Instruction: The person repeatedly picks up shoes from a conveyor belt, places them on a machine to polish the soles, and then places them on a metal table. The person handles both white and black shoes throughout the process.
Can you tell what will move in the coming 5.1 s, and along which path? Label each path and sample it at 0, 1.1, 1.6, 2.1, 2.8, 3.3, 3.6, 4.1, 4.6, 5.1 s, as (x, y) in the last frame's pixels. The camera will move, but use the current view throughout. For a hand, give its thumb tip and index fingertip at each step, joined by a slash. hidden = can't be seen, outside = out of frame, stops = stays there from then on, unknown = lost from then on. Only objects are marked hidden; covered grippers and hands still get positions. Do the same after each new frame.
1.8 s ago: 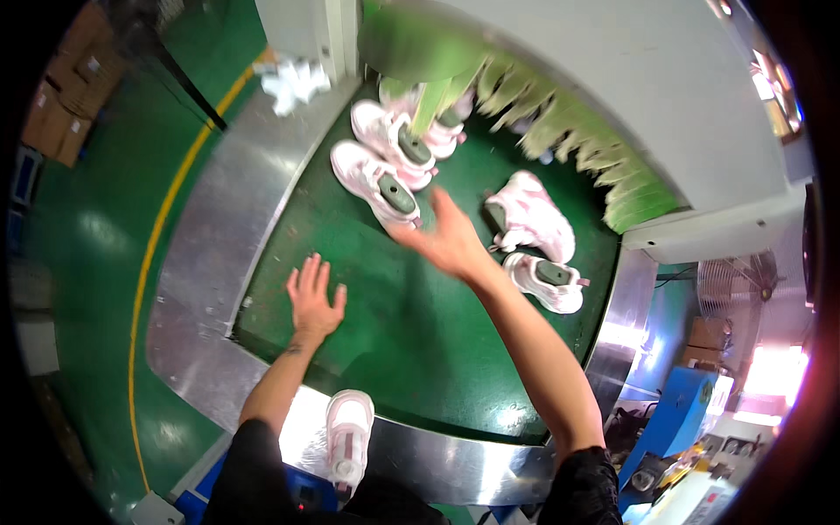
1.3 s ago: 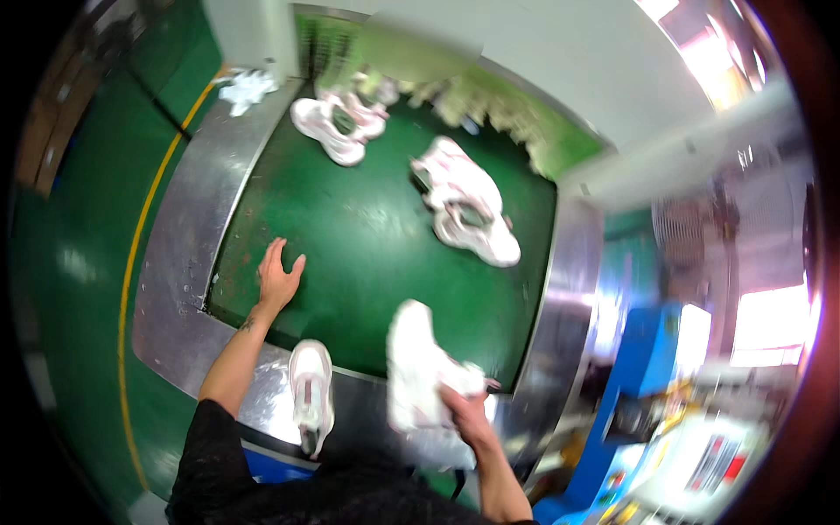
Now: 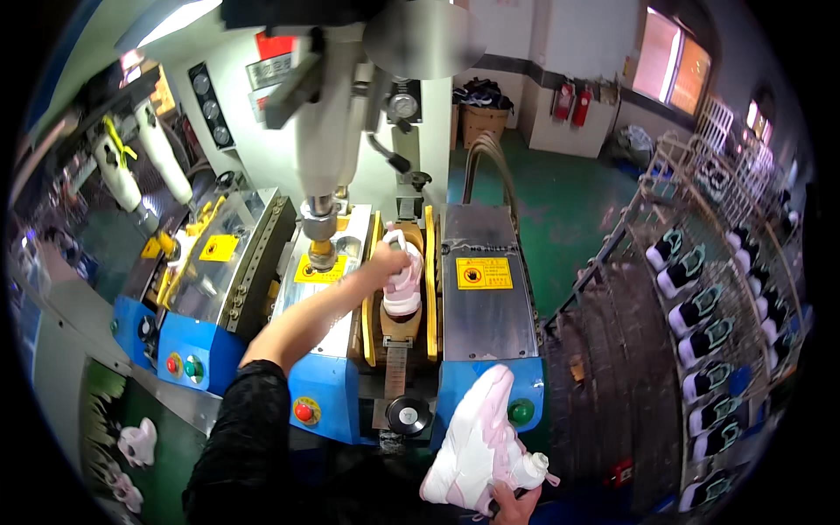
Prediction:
white and pink sneaker: (190, 524) (190, 524) (190, 524) (190, 524) (142, 459) hidden hidden hidden hidden hidden
white and pink sneaker: (480, 449) (332, 260) (214, 308) stops
white and pink sneaker: (402, 276) (251, 440) (197, 459) (194, 474) (136, 450) hidden hidden hidden hidden hidden
white and pink sneaker: (144, 444) (144, 444) (144, 444) (144, 444) (144, 444) (144, 444) (144, 444) (144, 444) (147, 431) (148, 511)
left hand: (407, 244)/(404, 226) (230, 448)/(230, 436) (183, 463)/(183, 450) (209, 487)/(200, 486) (139, 470)/(137, 456) unknown
right hand: (495, 464)/(526, 430) (358, 264)/(374, 238) (193, 403)/(194, 386) (196, 472)/(201, 452) (140, 471)/(149, 455) unknown

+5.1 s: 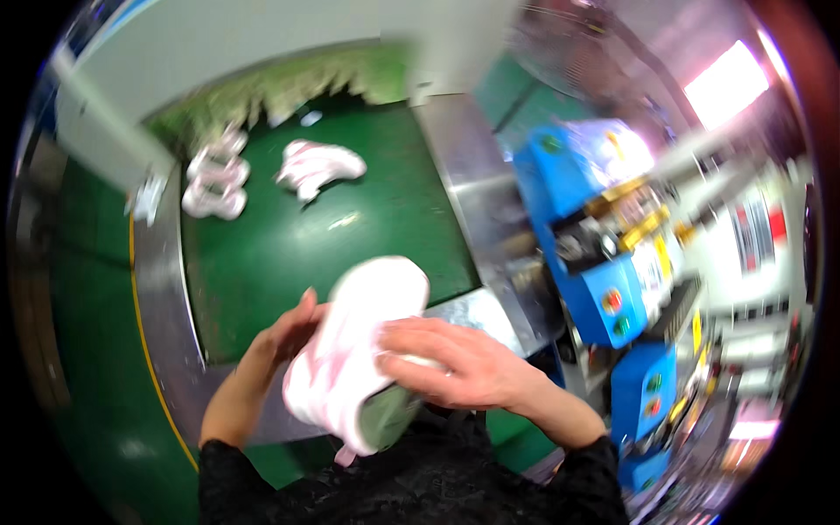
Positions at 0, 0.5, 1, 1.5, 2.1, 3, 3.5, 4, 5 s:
white and pink sneaker: (716, 284) (716, 284) (716, 284) (716, 284) hidden hidden hidden hidden (648, 312)
white and pink sneaker: (357, 354) (614, 363) (647, 260) (626, 175) (653, 198) stops
white and pink sneaker: (655, 153) (655, 153) (615, 183) (528, 117) (483, 252) (328, 390) (329, 355) stops
white and pink sneaker: (213, 201) (213, 201) (213, 201) (213, 201) (213, 201) (213, 201) (213, 201) (394, 301) (634, 415)
left hand: (307, 299)/(354, 306) (564, 326)/(549, 300) (621, 184)/(618, 170) (469, 113)/(460, 113) (464, 306)/(452, 272) (344, 399)/(308, 389) (256, 289)/(239, 279) (273, 272)/(257, 262) (651, 325)/(645, 298)
right hand: (411, 384)/(401, 340) (595, 391)/(591, 372) (636, 306)/(632, 308) (629, 172)/(634, 180) (604, 203)/(623, 191) (546, 366)/(541, 359) (246, 211)/(251, 171) (409, 301)/(411, 274) (629, 438)/(631, 433)

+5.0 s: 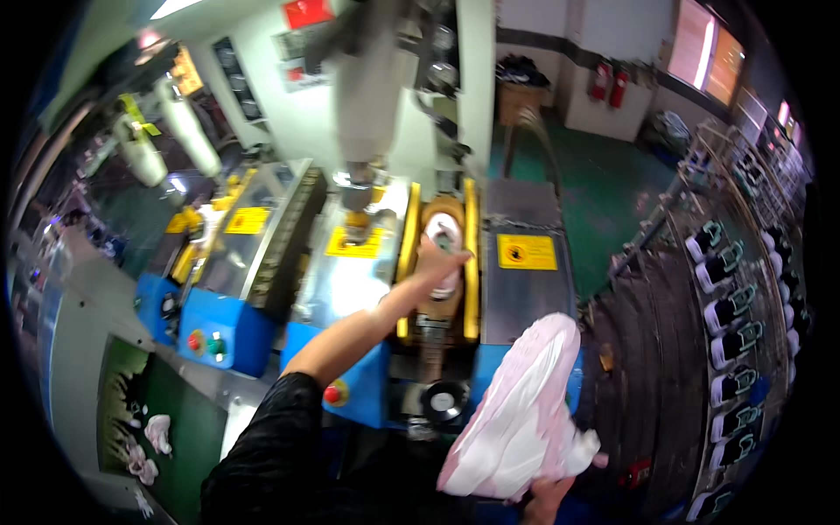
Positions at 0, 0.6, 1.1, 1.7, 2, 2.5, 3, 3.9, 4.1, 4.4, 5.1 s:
white and pink sneaker: (442, 252) (334, 347) (275, 474) (279, 413) (228, 441) (241, 468) (182, 460) hidden hidden hidden hidden
white and pink sneaker: (223, 513) (223, 513) (223, 513) (223, 513) (223, 513) (223, 513) (193, 470) outside outside hidden hidden
white and pink sneaker: (522, 417) (487, 307) (434, 238) (352, 270) stops
left hand: (466, 257)/(429, 239) (308, 380)/(314, 346) (268, 490)/(264, 481) (260, 417)/(266, 408) (219, 456)/(219, 446) (234, 499)/(223, 509) (181, 479)/(178, 468) unknown
right hand: (533, 460)/(561, 426) (512, 303)/(511, 300) (445, 233)/(470, 216) (283, 343)/(280, 316) (245, 438)/(240, 426) (250, 480)/(256, 447) (183, 472)/(197, 456) unknown

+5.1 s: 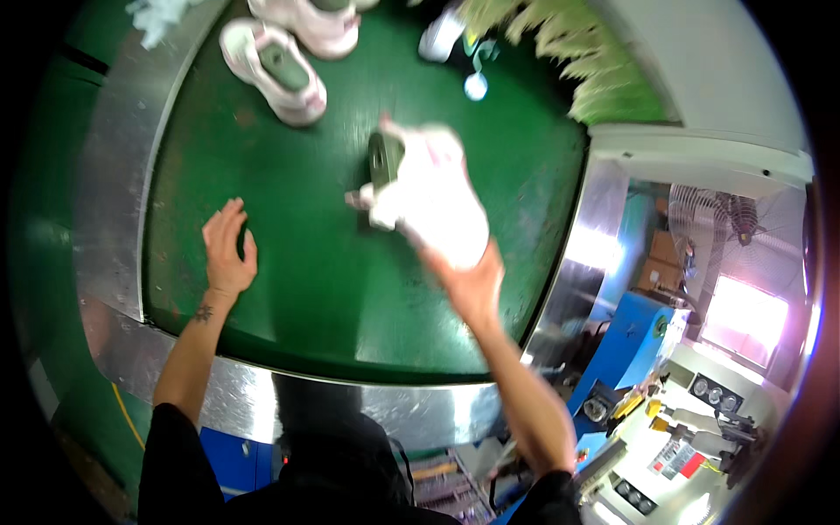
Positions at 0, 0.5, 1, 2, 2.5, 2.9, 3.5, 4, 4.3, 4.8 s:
white and pink sneaker: (666, 305) (666, 305) (666, 305) (650, 295) (521, 356) (514, 364) (435, 449) (356, 405) stops
white and pink sneaker: (428, 193) outside (527, 484) (637, 373) (627, 343) (658, 298) stops
white and pink sneaker: (273, 72) (273, 72) (273, 72) (273, 72) (273, 72) (273, 72) (273, 72) (273, 72) (305, 68) (546, 425)
left hand: (250, 233)/(249, 212) outside/(489, 507) (518, 512)/(526, 478) (681, 309)/(670, 292) (507, 373)/(502, 342) (488, 392)/(502, 358) (409, 449)/(399, 425) (292, 321)/(247, 288) (265, 218)/(248, 193) (421, 329)/(402, 249)
right hand: (436, 259)/(474, 241) outside outside/(536, 501) (655, 385)/(649, 377) (644, 343)/(641, 352) (588, 429)/(610, 426) (476, 473)/(477, 464) (470, 398)/(480, 351) (281, 79)/(326, 33) (544, 441)/(546, 409)

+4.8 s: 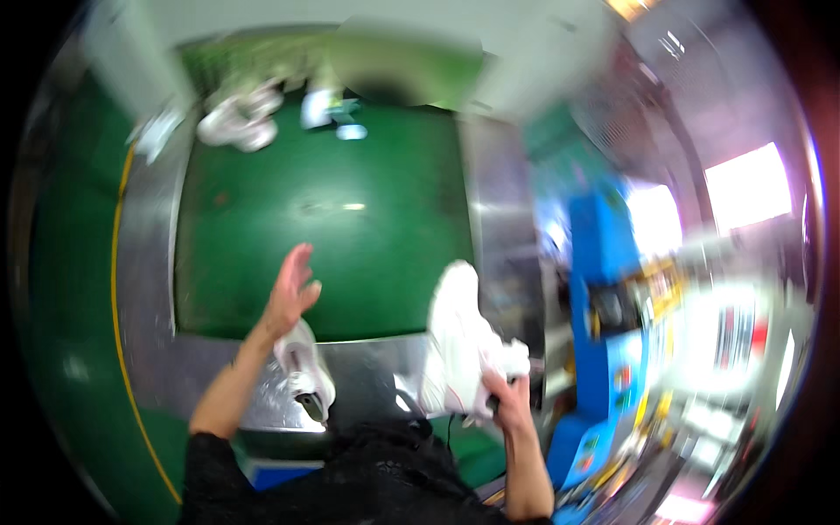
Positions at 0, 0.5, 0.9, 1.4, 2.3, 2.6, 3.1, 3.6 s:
white and pink sneaker: (304, 371) (304, 371) (304, 371) (304, 371) (304, 371) (304, 371) (304, 371) (367, 375)
white and pink sneaker: (642, 441) (642, 441) (630, 423) (640, 432) (559, 420) (578, 413) (492, 410) (458, 377)
white and pink sneaker: (466, 348) (553, 434) (561, 491) (581, 477) (636, 404) (647, 422) (647, 422) hidden
left hand: (318, 284)/(304, 243) (556, 425)/(557, 401) (620, 424)/(621, 394) (635, 423)/(633, 407) (513, 407)/(504, 389) (529, 394)/(525, 379) (457, 416)/(439, 394) (390, 391)/(355, 379)
right hand: (484, 371)/(486, 345) (556, 453)/(553, 436) (554, 514)/(553, 510) (576, 495)/(575, 492) (628, 399)/(637, 401) (593, 367)/(609, 360) (500, 434)/(499, 427) (444, 417)/(470, 388)

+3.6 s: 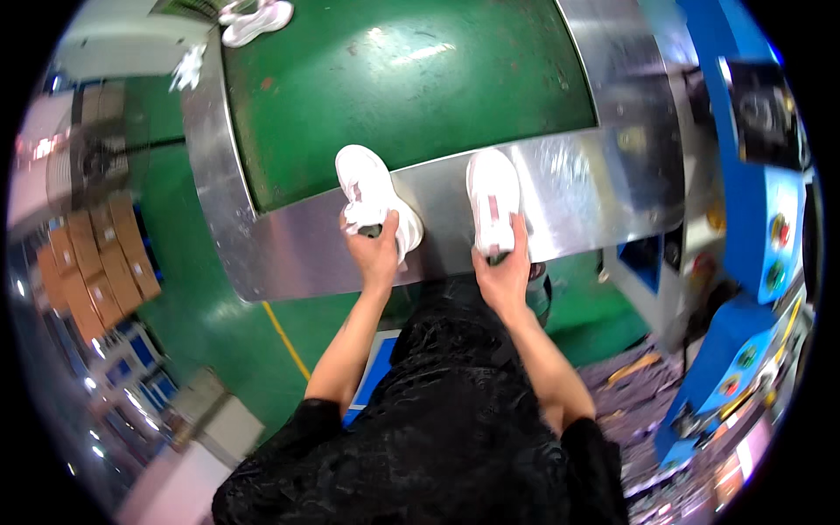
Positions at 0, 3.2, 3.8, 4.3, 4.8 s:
black and mint sneaker: outside outside outside outside (657, 132)
right hand: (476, 259)/(518, 218) (371, 59)/(373, 50) outside (408, 27)/outside (726, 247)/(769, 247)

